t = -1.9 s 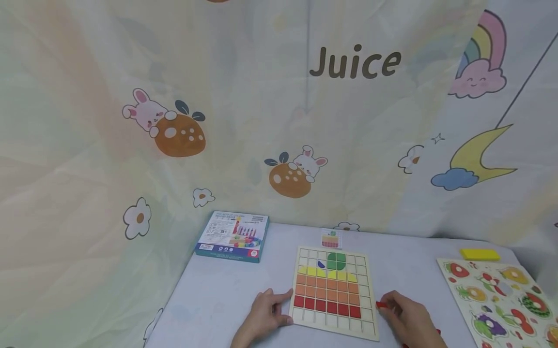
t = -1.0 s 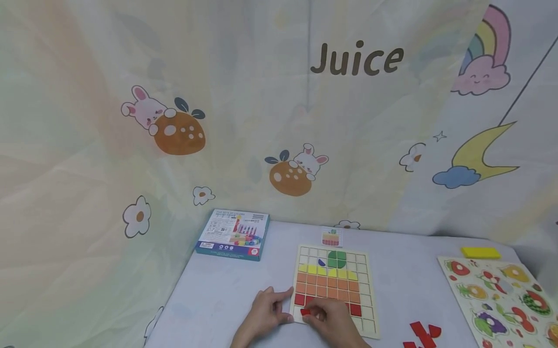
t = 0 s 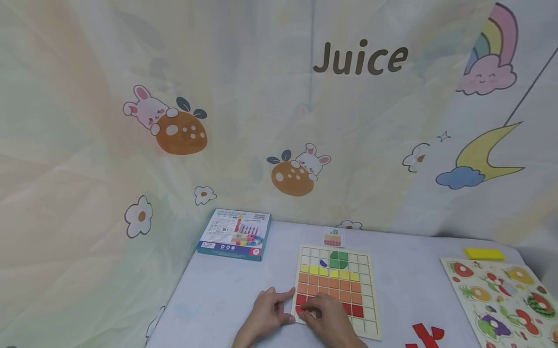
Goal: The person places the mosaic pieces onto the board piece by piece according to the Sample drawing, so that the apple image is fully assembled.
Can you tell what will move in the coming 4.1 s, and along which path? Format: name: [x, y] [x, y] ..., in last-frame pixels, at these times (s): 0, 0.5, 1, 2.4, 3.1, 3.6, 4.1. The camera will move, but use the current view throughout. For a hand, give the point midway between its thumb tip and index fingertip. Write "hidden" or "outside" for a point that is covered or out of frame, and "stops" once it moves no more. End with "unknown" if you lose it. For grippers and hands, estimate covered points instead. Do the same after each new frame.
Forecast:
red square mosaic tile: [419, 330] [419, 330] [419, 330] [413, 323] [413, 322] [390, 304] [340, 300]
right hand: [300, 315] [300, 318] [346, 306] [419, 334] [406, 325] [385, 305] [339, 305]

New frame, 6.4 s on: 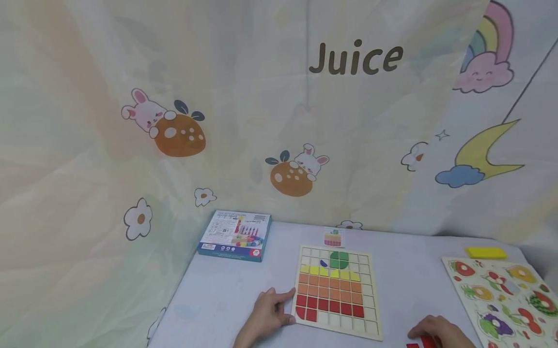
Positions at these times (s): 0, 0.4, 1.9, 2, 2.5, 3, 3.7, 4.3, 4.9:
red square mosaic tile: [412, 345] hidden [323, 316] stops
red square mosaic tile: [428, 341] [428, 341] [428, 341] [428, 341] [428, 341] [428, 341] [428, 341] [405, 322] [384, 305]

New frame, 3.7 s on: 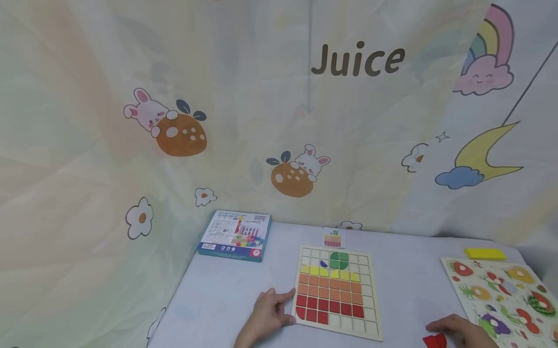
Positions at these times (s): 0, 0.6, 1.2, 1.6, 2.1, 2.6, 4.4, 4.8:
red square mosaic tile: [431, 341] [406, 322] [384, 305] [341, 313] [335, 318] stops
red square mosaic tile: hidden hidden hidden hidden hidden hidden [409, 337] [372, 328]

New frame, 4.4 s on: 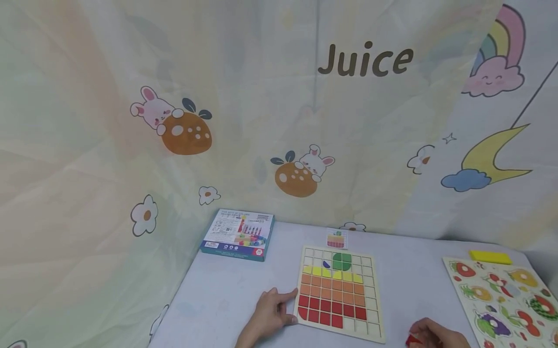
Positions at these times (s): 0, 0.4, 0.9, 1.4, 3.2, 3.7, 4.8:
red square mosaic tile: [412, 340] [374, 330] [351, 327] stops
red quarter-circle mosaic tile: [444, 344] [444, 344] [444, 344] [444, 344] hidden [368, 323] [362, 325]
right hand: [409, 339] [373, 330] [353, 331] [353, 328] unknown

